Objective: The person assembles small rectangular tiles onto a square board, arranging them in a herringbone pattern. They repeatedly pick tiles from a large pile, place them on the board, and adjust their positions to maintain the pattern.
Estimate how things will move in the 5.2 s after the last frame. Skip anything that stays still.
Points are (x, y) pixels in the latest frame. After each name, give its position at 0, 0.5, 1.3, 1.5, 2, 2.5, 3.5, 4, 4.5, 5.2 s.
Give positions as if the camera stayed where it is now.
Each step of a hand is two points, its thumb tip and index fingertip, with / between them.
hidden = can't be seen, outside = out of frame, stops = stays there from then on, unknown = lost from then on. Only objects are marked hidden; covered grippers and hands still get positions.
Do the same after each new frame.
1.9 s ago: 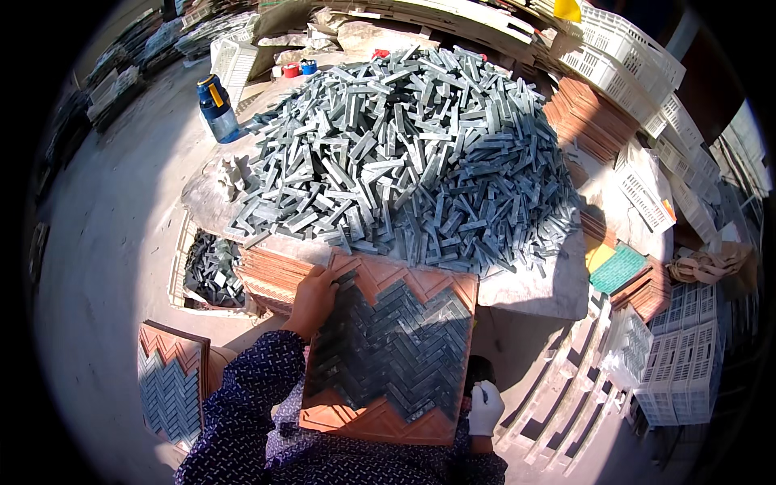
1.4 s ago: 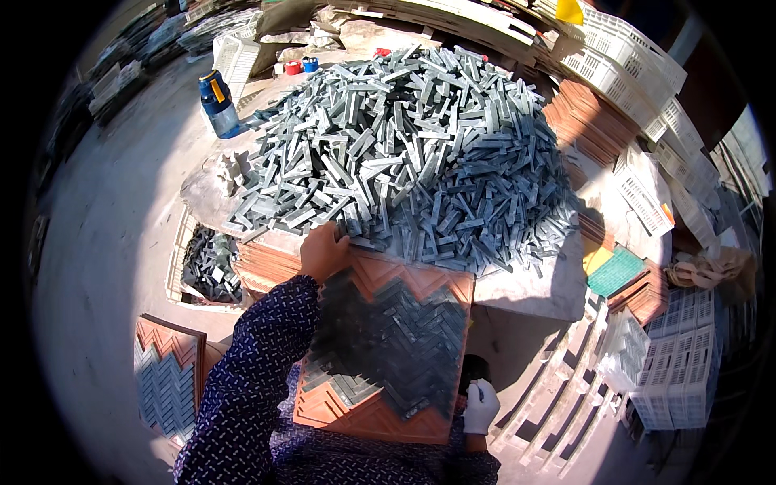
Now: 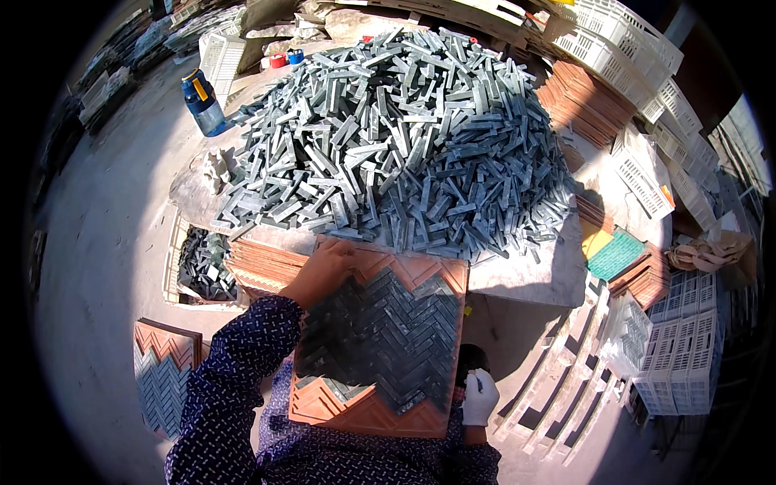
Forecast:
small gray rectangular tile: hidden hidden hidden hidden hidden hidden (330, 277) (330, 279) (363, 333) (391, 376)
left hand: (351, 271)/(355, 274) (370, 321)/(359, 274) (370, 318)/(345, 270) (376, 313)/(349, 265) (376, 324)/(355, 276) (388, 337)/(376, 287) (316, 302)/(310, 290) (320, 294)/(313, 285) (341, 336)/(346, 333) (367, 380)/(372, 374)
right hand: (473, 374)/(473, 373) (474, 374)/(474, 371) (484, 373)/(484, 373) (484, 372)/(484, 373) (485, 371)/(485, 374) (485, 373)/(485, 375) (482, 374)/(482, 374) (480, 372)/(480, 371) (475, 367)/(476, 359) (422, 372)/(416, 359)

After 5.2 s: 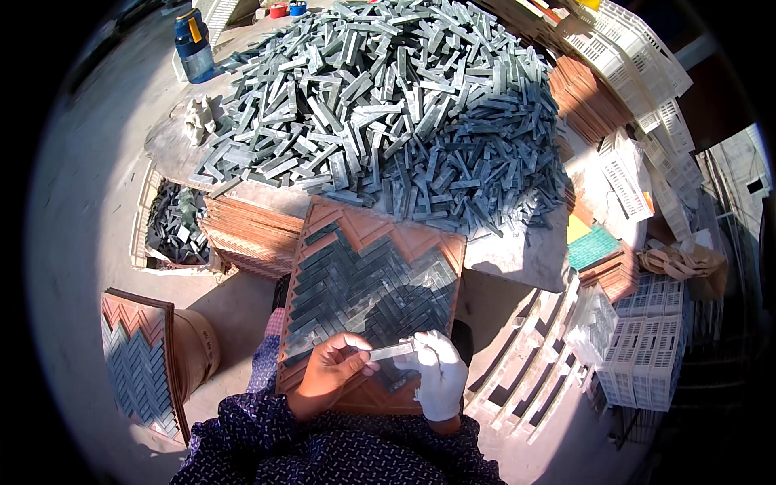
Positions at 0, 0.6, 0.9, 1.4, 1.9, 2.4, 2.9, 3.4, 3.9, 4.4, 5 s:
small gray rectangular tile: (390, 352) (380, 347) (376, 341) hidden hidden hidden hidden hidden hidden hidden hidden
left hand: (365, 356)/(369, 350) (358, 349)/(361, 332) (366, 348)/(373, 336) (377, 356)/(387, 352) (351, 350)/(352, 344) (365, 371)/(368, 354) (301, 262)/(298, 249) (306, 257)/(302, 249) (314, 281)/(297, 247) (337, 269)/(316, 219) (356, 293)/(347, 240)
right hand: (423, 349)/(416, 335) (407, 355)/(402, 345) (376, 362)/(379, 353) (382, 357)/(387, 341) (389, 357)/(395, 340) (379, 342)/(389, 333) (393, 340)/(392, 330) (391, 347)/(393, 334) (406, 349)/(408, 337) (409, 353)/(411, 343) (455, 350)/(455, 344)

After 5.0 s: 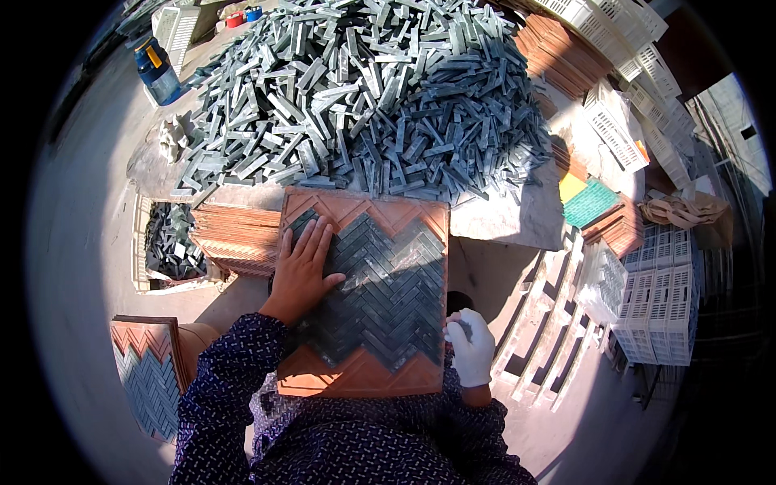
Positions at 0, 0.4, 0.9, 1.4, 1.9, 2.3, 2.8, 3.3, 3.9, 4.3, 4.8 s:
left hand: (345, 277)/(327, 225) (357, 305)/(344, 252) (355, 327)/(357, 270) (362, 332)/(360, 276) (375, 343)/(373, 292) (376, 356)/(373, 302) (408, 367)/(410, 314) (414, 359)/(421, 309) (244, 274)/(235, 259) (270, 266)/(264, 243) (269, 252)/(265, 254)
right hand: (453, 323)/(453, 316) (451, 326)/(452, 319) (455, 327)/(459, 319) (455, 326)/(459, 317) (416, 371)/(423, 354) (485, 365)/(491, 359) (464, 378)/(472, 358) (471, 366)/(480, 348) (489, 324)/(490, 330) (499, 336)/(501, 336) (489, 336)/(492, 331)

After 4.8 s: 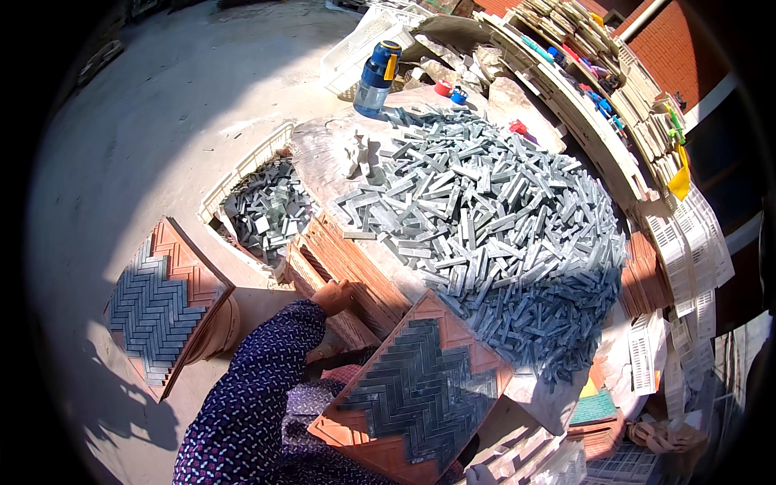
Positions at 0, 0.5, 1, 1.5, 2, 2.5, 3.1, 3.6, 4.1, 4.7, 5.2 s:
empty orange herringbone mold board with smooth back: (333, 297) (327, 300) (317, 269) (305, 172) (438, 238) (544, 272) (476, 411) (424, 409) (417, 399) (408, 407) (406, 398)
left hand: (346, 300)/(341, 298) (334, 291)/(331, 288) (290, 224)/(280, 219) (245, 90)/(215, 111) (338, 145)/(350, 154) (420, 252)/(426, 264) (408, 368)/(437, 328) (360, 389)/(381, 360) (352, 371)/(358, 342) (353, 375)/(370, 352) (416, 314)/(427, 297)
right hand: (472, 470)/(474, 468) (479, 470)/(482, 467) (479, 460)/(483, 455) (476, 449)/(481, 443) (456, 426)/(452, 418) (555, 440)/(517, 426) outside/(531, 466) (457, 465)/(452, 446) (454, 441)/(458, 445) (453, 439)/(451, 433) (476, 381)/(498, 370)

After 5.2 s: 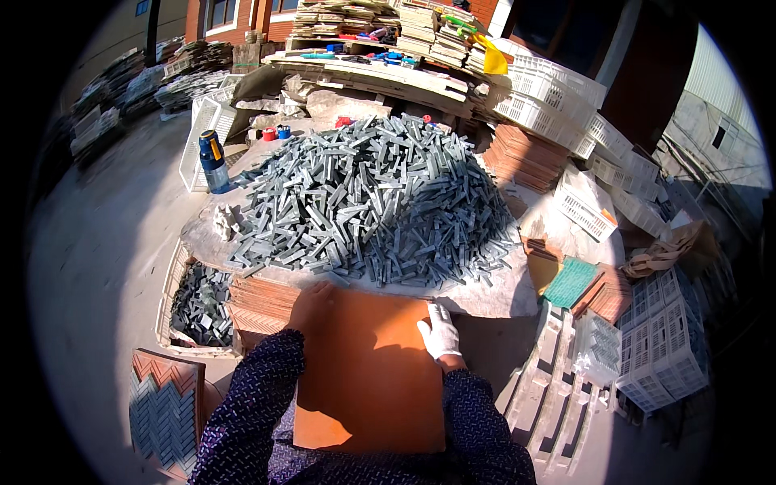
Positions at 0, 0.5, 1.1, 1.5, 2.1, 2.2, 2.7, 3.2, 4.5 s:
left hand: (330, 302)/(330, 285) (332, 304)/(334, 289) (327, 309)/(329, 291) (329, 309)/(330, 293) (322, 303)/(330, 312) (321, 296)/(331, 306) (325, 303)/(330, 307) (326, 305)/(332, 311) (312, 371)/(311, 349)
right hand: (419, 323)/(432, 303) (412, 312)/(421, 300) (409, 317)/(419, 301) (413, 320)/(422, 305) (426, 316)/(427, 334) (426, 312)/(425, 327) (428, 312)/(423, 329) (429, 316)/(432, 331) (415, 391)/(445, 365)

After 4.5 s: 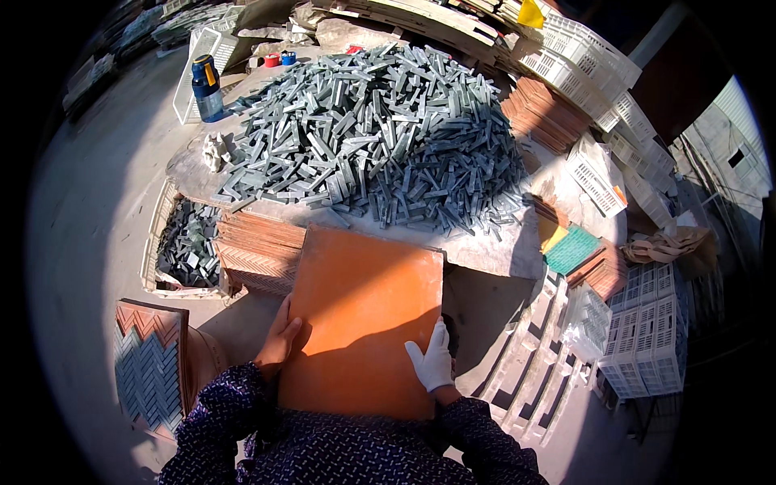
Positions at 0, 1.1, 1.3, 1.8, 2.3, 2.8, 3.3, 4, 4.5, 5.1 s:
empty orange herringbone mold board with smooth back: (364, 325) (363, 321) (362, 322) (364, 323) (362, 321) (359, 328) (359, 326) (363, 303) stops
left hand: (301, 318)/(300, 292) (319, 251)/(319, 254) (304, 309)/(295, 286) (305, 357)/(289, 325) (339, 245)/(338, 224) (332, 252)/(332, 232) (308, 264)/(306, 273) (338, 233)/(337, 212) (339, 246)/(339, 220) (316, 274)/(326, 279)
right hand: (409, 343)/(443, 318) (431, 271)/(420, 288) (426, 313)/(436, 306) (414, 368)/(445, 341) (399, 258)/(411, 242) (405, 260)/(410, 252) (421, 285)/(424, 296) (412, 247)/(417, 234) (411, 248)/(418, 240) (423, 307)/(414, 311)

